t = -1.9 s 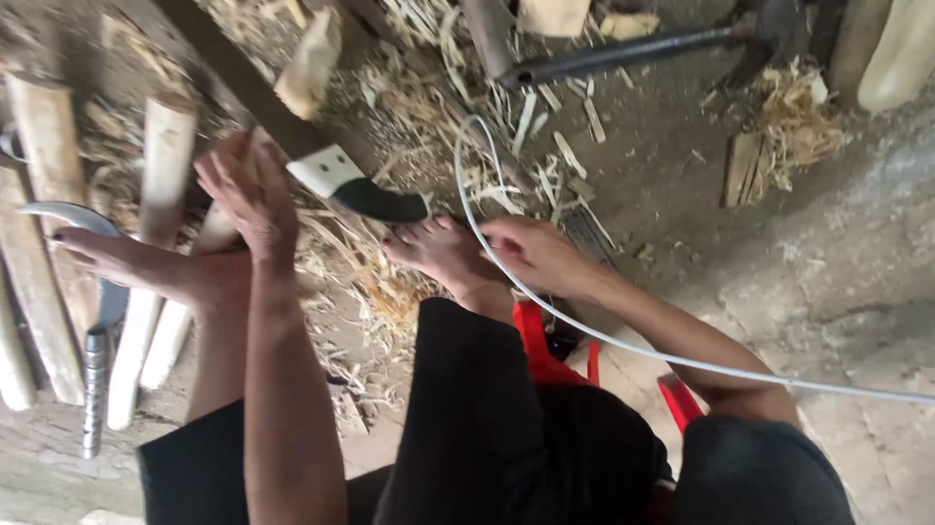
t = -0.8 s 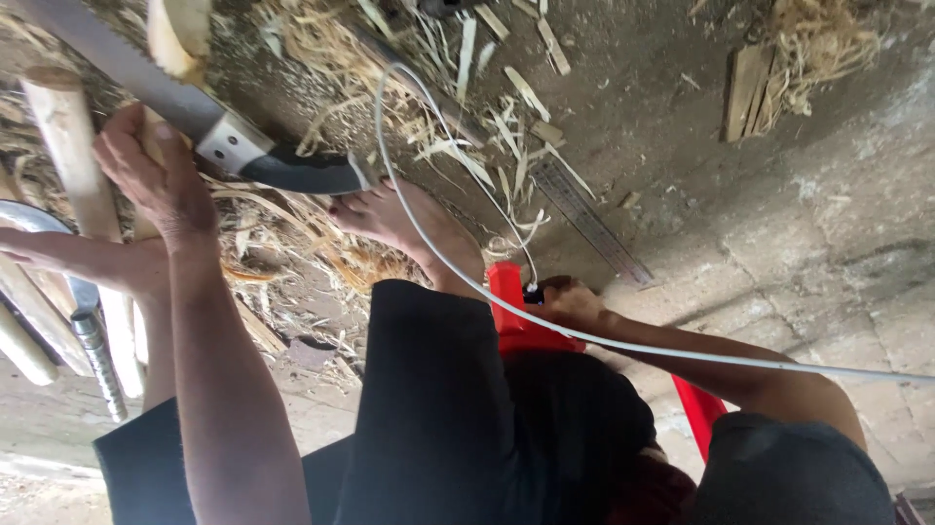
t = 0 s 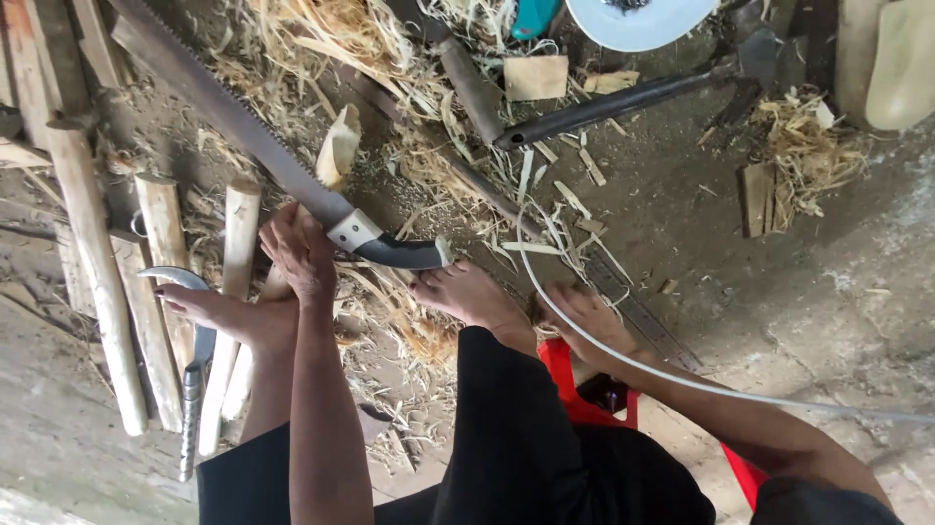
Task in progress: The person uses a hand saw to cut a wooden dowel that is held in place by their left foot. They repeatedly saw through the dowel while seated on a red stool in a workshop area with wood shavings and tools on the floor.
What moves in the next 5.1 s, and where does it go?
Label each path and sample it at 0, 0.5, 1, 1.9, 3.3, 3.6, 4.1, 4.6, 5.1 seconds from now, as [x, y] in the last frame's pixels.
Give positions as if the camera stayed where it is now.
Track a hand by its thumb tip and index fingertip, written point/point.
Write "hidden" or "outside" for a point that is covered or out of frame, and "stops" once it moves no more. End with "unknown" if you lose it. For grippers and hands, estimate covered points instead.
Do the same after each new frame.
hand saw with black and white handle: [278, 157] [278, 157] [289, 162] [371, 122] [408, 189] [413, 183] [423, 178] [424, 181] [420, 186]
wooden dowel with pointed tip: [278, 280] [267, 279] [254, 282] [286, 297] [287, 301] [281, 307] stops
left hand: [310, 221]/[297, 211] [296, 226]/[271, 216] [301, 223]/[281, 212] [350, 238]/[318, 233] [302, 205]/[317, 219] [298, 207]/[313, 220] [290, 208]/[309, 216] [299, 206]/[313, 219] [290, 210]/[308, 213]
right hand: [549, 322]/[536, 299] [507, 248]/[517, 206] [372, 280]/[366, 227] [389, 216]/[408, 244] [436, 266]/[442, 241] [444, 263]/[454, 242] [450, 255]/[462, 239] [459, 255]/[466, 235] [449, 265]/[459, 260]

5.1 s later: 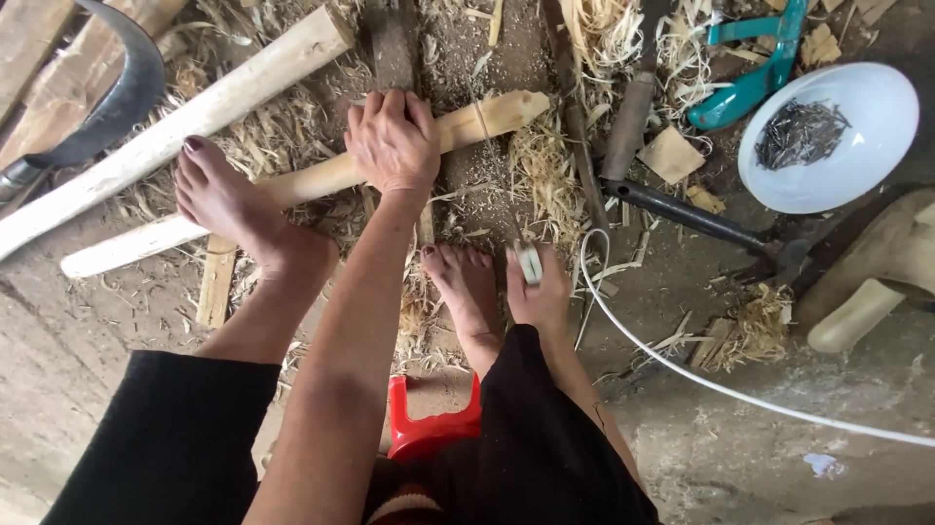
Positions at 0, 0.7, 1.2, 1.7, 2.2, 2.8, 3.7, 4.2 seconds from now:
wooden dowel with pointed tip: [311, 182] [302, 184] [305, 179] [301, 187] [307, 192] [312, 191] [291, 200] [288, 187]
left hand: [411, 98]/[412, 111] [405, 97]/[405, 113] [409, 96]/[408, 113] [410, 98]/[407, 115] [414, 105]/[414, 121] [421, 107]/[411, 122] [414, 117]/[402, 130] [403, 99]/[404, 120]
right hand: [512, 259]/[522, 260] [502, 247]/[510, 249] [504, 234]/[520, 241] [525, 253]/[549, 235] [528, 273]/[536, 268] [515, 249]/[531, 245] [513, 271]/[528, 269] [498, 247]/[513, 260]

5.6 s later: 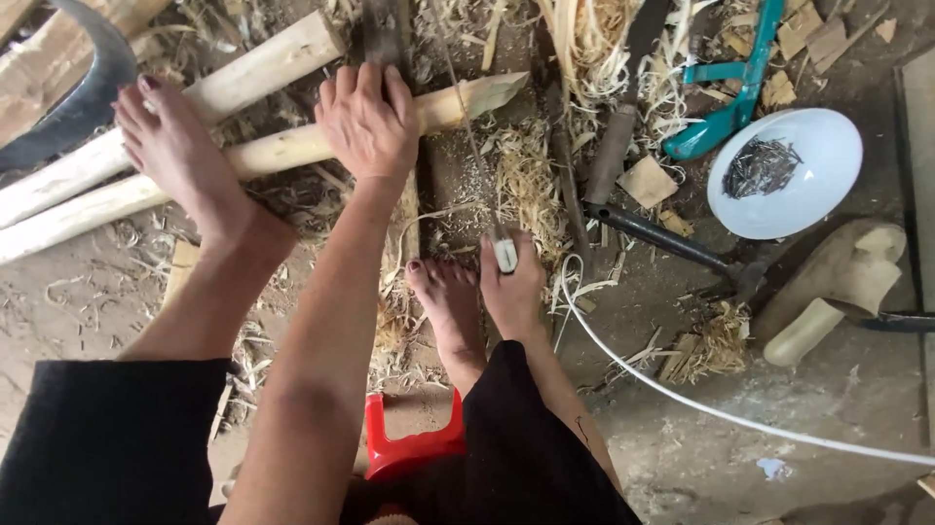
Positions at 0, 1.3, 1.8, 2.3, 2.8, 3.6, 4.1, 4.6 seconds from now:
hand saw with black and white handle: [475, 146] [470, 138] [545, 161] [502, 130] [506, 141] [477, 162] [479, 146] [485, 166]
wooden dowel with pointed tip: [266, 155] [275, 140] [286, 143] [272, 152] [281, 143] stops
left hand: [390, 71]/[383, 85] [391, 64]/[385, 83] [412, 116]/[376, 93] [366, 55]/[359, 87] [456, 79]/[444, 69] [417, 46]/[415, 72] [416, 50]/[415, 74] [413, 81]/[393, 79]
right hand: [483, 246]/[495, 234] [482, 232]/[487, 240] [535, 294]/[546, 287] [513, 250]/[526, 246] [515, 258]/[529, 254] [496, 263]/[513, 258] [495, 252]/[505, 249] [495, 264]/[518, 281]

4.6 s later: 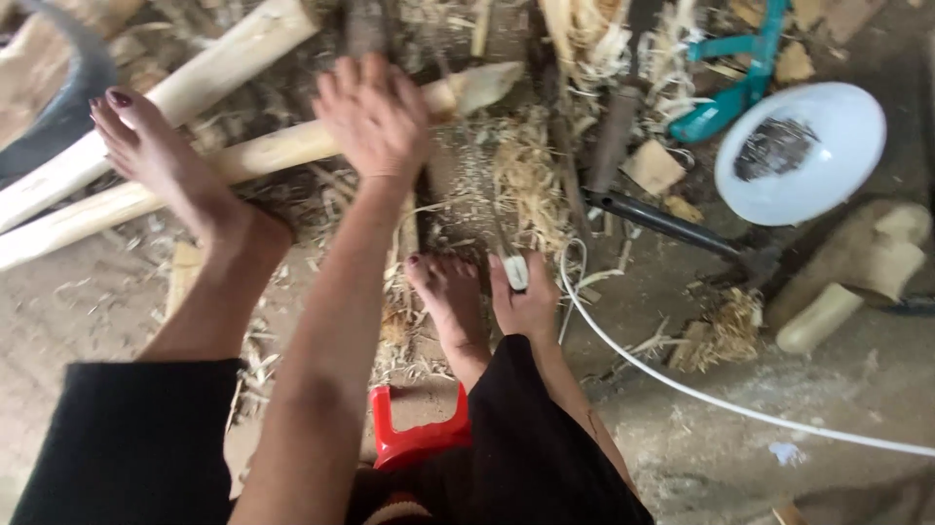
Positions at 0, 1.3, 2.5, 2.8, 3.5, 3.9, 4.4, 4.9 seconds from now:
hand saw with black and white handle: [479, 160] [477, 159] [458, 105] [478, 171] [462, 124] [453, 102] [456, 112] [478, 163]
left hand: [399, 75]/[380, 72] [393, 76]/[384, 83] [400, 83]/[392, 86] [396, 89]/[392, 90] [396, 84]/[394, 87] [388, 76]/[385, 87] [390, 78]/[387, 83] [376, 48]/[375, 55]
right hand: [492, 262]/[516, 278] [496, 272]/[539, 255] [465, 221]/[481, 228] [484, 291]/[504, 282] [478, 235]/[484, 243] [471, 209]/[501, 189] [474, 217]/[484, 219] [493, 258]/[510, 242]

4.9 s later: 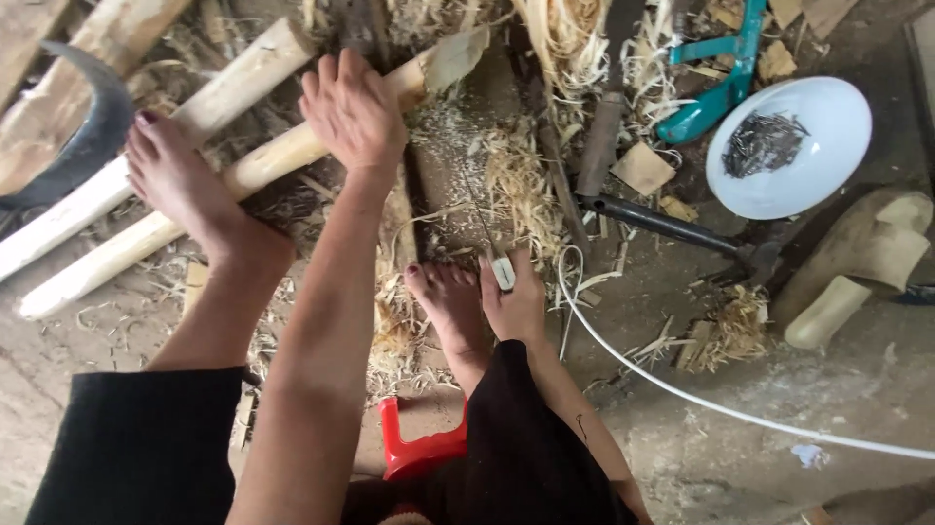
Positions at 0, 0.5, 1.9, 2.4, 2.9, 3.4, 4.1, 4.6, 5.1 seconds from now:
hand saw with black and white handle: [467, 175] [472, 202] [453, 152] [463, 166] [460, 175] [465, 186] [445, 128] [454, 145] [462, 177]
wooden dowel with pointed tip: [266, 163] [273, 187] [254, 184] [253, 182] stops
left hand: [364, 73]/[364, 79] [389, 119]/[380, 123] [371, 112]/[366, 114] [367, 111]/[365, 117] stops
right hand: [486, 265]/[502, 249] [506, 301]/[517, 300] [471, 255]/[480, 257] [476, 277]/[501, 286] [472, 264]/[493, 254] [473, 266]/[501, 252] [462, 219]/[479, 209] [471, 246]/[483, 256] [480, 284]/[501, 289]

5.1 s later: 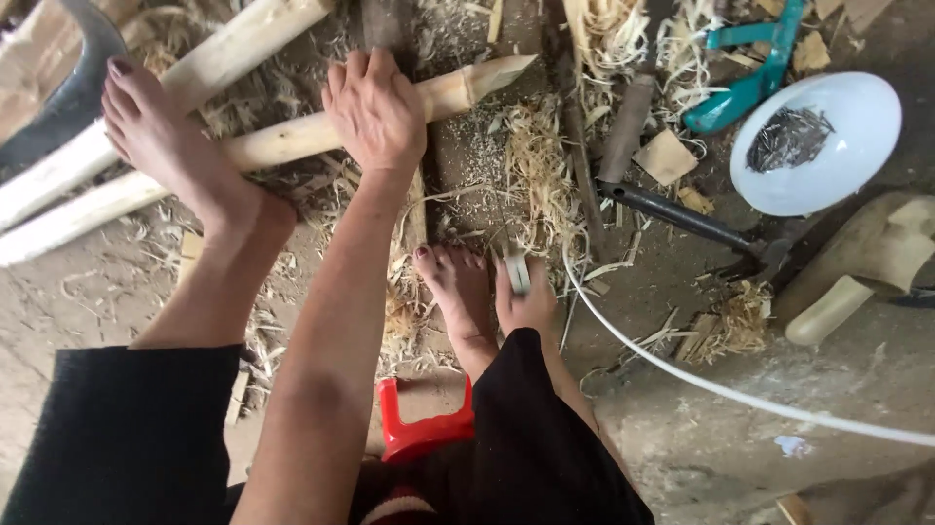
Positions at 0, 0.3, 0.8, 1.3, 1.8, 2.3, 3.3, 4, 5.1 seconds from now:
hand saw with black and white handle: [486, 157] [478, 117] [481, 111] [535, 119] [524, 130] [487, 149] [489, 133] [501, 181] [487, 123]
wooden dowel with pointed tip: [273, 144] [270, 146] [260, 148] [279, 152] [295, 172] [280, 173] [281, 176] [282, 178] [288, 174]
left hand: [391, 78]/[389, 80] [388, 67]/[390, 81] [393, 82]/[388, 84] [403, 78]/[388, 73] [418, 98]/[401, 104] [407, 100]/[392, 104] [404, 101]/[394, 103] [404, 105]/[392, 106] [400, 98]/[389, 91]
right hand: [500, 270]/[520, 275] [489, 225]/[501, 228] [478, 228]/[498, 215] [531, 247]/[548, 235] [534, 260]/[541, 256] [501, 268]/[519, 279] [498, 243]/[509, 249] [426, 278]/[451, 272] [494, 229]/[506, 228]

